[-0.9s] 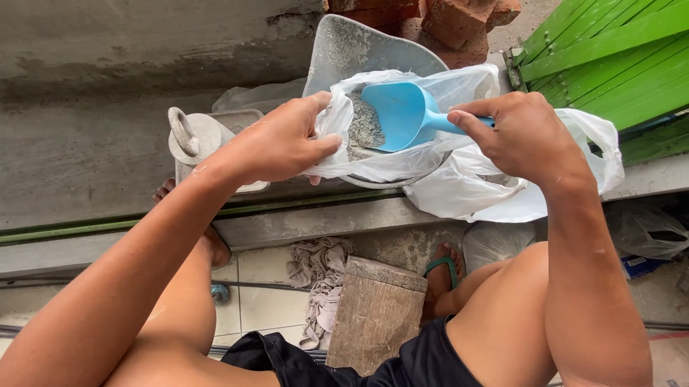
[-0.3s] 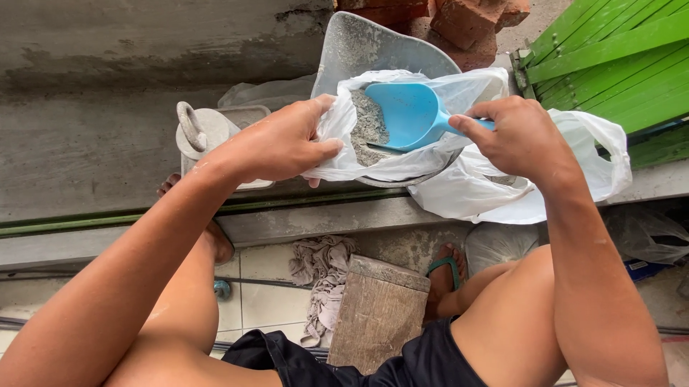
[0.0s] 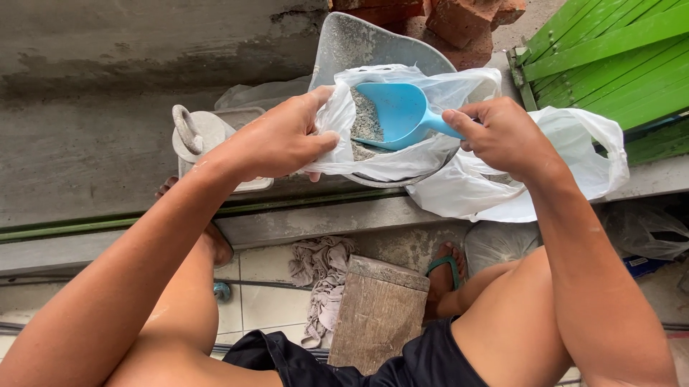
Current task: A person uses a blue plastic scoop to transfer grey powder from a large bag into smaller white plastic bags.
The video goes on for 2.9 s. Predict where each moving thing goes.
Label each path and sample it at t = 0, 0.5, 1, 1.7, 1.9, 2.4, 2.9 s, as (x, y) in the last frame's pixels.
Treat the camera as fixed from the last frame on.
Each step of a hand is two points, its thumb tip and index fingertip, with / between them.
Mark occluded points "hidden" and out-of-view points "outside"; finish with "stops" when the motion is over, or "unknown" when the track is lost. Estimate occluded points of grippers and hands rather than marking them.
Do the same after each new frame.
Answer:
blue plastic scoop: (396, 115) (405, 114) (430, 102) (470, 69) (528, 75) (685, 156) (572, 184)
large white plastic bag of grey powder: (385, 132) (386, 130) (384, 123) stops
left hand: (334, 140)/(339, 104) (319, 129)/(337, 119) (315, 125)/(327, 71) outside/(323, 14) outside (553, 124)/(553, 92) (468, 183)/(478, 180)
right hand: (452, 114)/(446, 124) (467, 118)/(455, 141) (506, 121)/(489, 141) (570, 114)/(548, 135) (640, 123)/(586, 143) outside (631, 196)/(630, 209)

